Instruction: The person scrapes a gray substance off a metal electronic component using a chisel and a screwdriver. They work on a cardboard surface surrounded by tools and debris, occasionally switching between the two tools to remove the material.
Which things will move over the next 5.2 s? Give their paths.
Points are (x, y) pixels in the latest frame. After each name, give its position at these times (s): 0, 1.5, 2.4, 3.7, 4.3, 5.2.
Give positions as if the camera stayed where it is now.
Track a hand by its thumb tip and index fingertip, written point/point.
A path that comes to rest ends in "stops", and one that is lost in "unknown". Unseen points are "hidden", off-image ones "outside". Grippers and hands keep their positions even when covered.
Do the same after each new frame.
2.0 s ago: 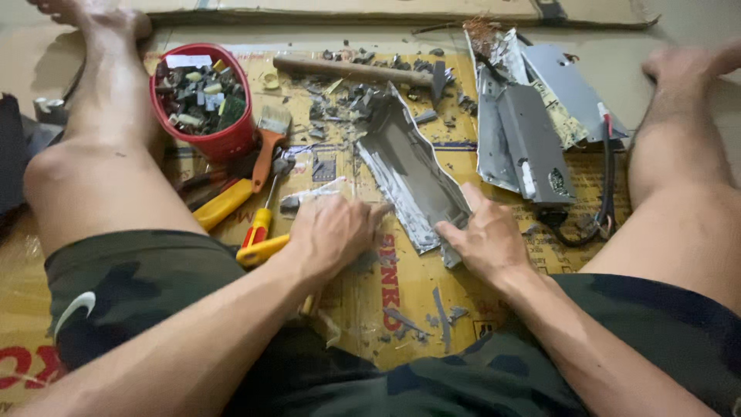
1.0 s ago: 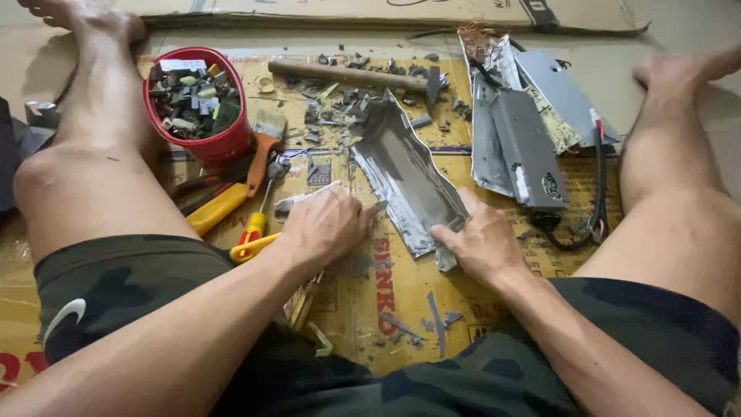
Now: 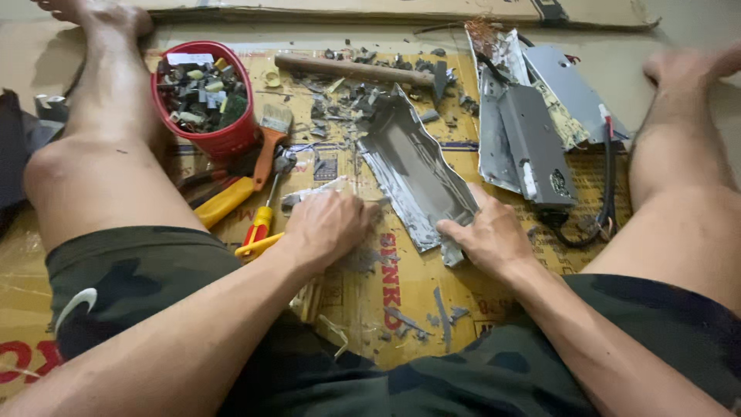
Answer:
left hand: (373, 212)/(352, 230) (374, 199)/(356, 221) (376, 209)/(354, 225) (379, 226)/(358, 235) (368, 219)/(360, 231) (355, 209)/(343, 214)

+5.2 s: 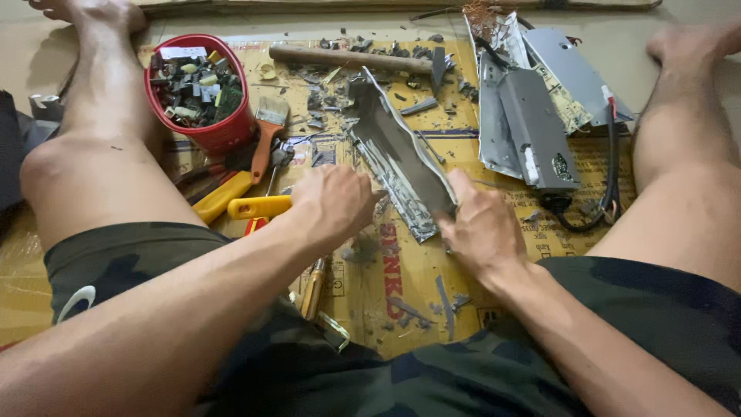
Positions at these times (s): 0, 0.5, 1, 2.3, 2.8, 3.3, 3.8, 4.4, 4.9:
yellow-handled scraping knife: (308, 203) (313, 205) (316, 210) (337, 241) (318, 226) (325, 226) (321, 218) (325, 209) (309, 175)
left hand: (351, 198)/(339, 203) (359, 203)/(344, 215) (363, 203)/(350, 210) (386, 233)/(377, 239) (367, 211)/(359, 219) (369, 222)/(361, 231) (371, 196)/(360, 226) (370, 203)/(364, 217) (349, 166)/(346, 184)

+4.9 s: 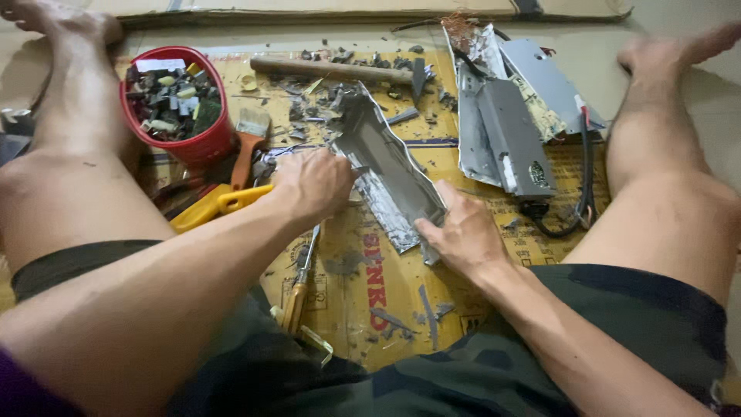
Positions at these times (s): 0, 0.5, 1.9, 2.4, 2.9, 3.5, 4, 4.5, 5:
yellow-handled scraping knife: (292, 186) (310, 213) (304, 236) (321, 260) (326, 275) (323, 260) (316, 260) (310, 263) (309, 270)
left hand: (332, 177)/(330, 195) (360, 222)/(350, 228) (346, 225)/(341, 238) (370, 246)/(364, 258) (376, 254)/(371, 264) (368, 250)/(361, 258) (359, 252)/(355, 259) (362, 249)/(355, 261) (365, 262)/(358, 283)
right hand: (421, 228)/(437, 211) (419, 226)/(433, 210) (421, 224)/(429, 208) (426, 220)/(435, 211) (428, 218)/(434, 211) (426, 218)/(435, 208) (423, 225)/(437, 213) (421, 216)/(434, 210) (422, 213)/(435, 201)

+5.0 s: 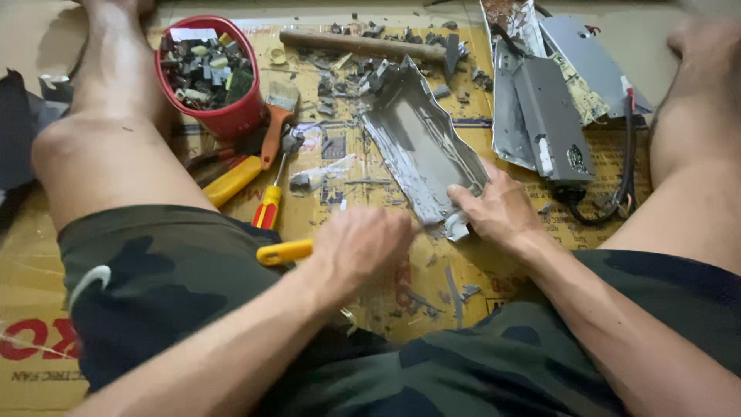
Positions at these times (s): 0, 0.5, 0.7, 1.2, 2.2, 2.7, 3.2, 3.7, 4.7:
yellow-handled scraping knife: (337, 243) (332, 233) (329, 229) (333, 235) (340, 239) (322, 205) (322, 209) stops
left hand: (394, 238)/(384, 259) (395, 214)/(378, 232) (389, 210)/(377, 231) (394, 219)/(379, 234) (404, 219)/(380, 243) (373, 191)/(358, 207) (381, 197)/(361, 213) (389, 204)/(363, 220) (385, 199)/(360, 211)

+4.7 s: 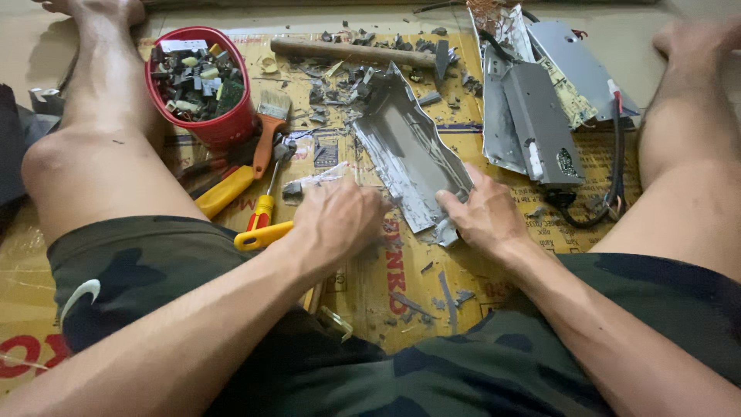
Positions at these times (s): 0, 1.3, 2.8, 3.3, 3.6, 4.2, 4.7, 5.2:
bent gray metal casing: (410, 153) (409, 152) (425, 148) (412, 151) (410, 150) (410, 152) (414, 149) (416, 148)
yellow-handled scraping knife: (315, 224) (320, 227) (315, 187) stops
yellow and black utility knife: (223, 191) (223, 191) (311, 200) (326, 226) (325, 226) (335, 228) (353, 231) (355, 225)
left hand: (378, 207)/(353, 219) (374, 218)/(364, 222) (380, 181)/(364, 200) (384, 218)/(369, 224) (373, 208)/(366, 216) (386, 211)/(372, 226) (402, 218)/(389, 240) (387, 213)/(378, 221)
right hand: (441, 202)/(457, 178) (444, 205)/(460, 187) (459, 189)/(468, 182) (452, 198)/(456, 193) (452, 195)/(459, 192) (457, 192)/(460, 192) (457, 199)/(459, 194) (459, 203)/(462, 201)

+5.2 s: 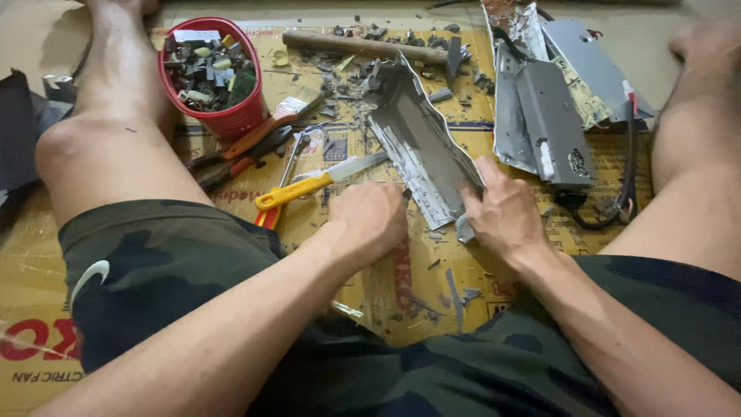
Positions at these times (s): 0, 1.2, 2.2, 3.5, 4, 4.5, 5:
yellow-handled scraping knife: (323, 180) (323, 180) (323, 180) (323, 180) (320, 185) (349, 224) (347, 220)
yellow and black utility knife: (361, 220) (365, 204) (403, 279) (279, 151) (270, 163) stops
left hand: (394, 209)/(384, 217) (390, 203)/(372, 213) (409, 214)/(417, 228) (314, 133)/(312, 145) (339, 187)/(344, 186) (378, 217)/(370, 227) (384, 221)/(378, 235)

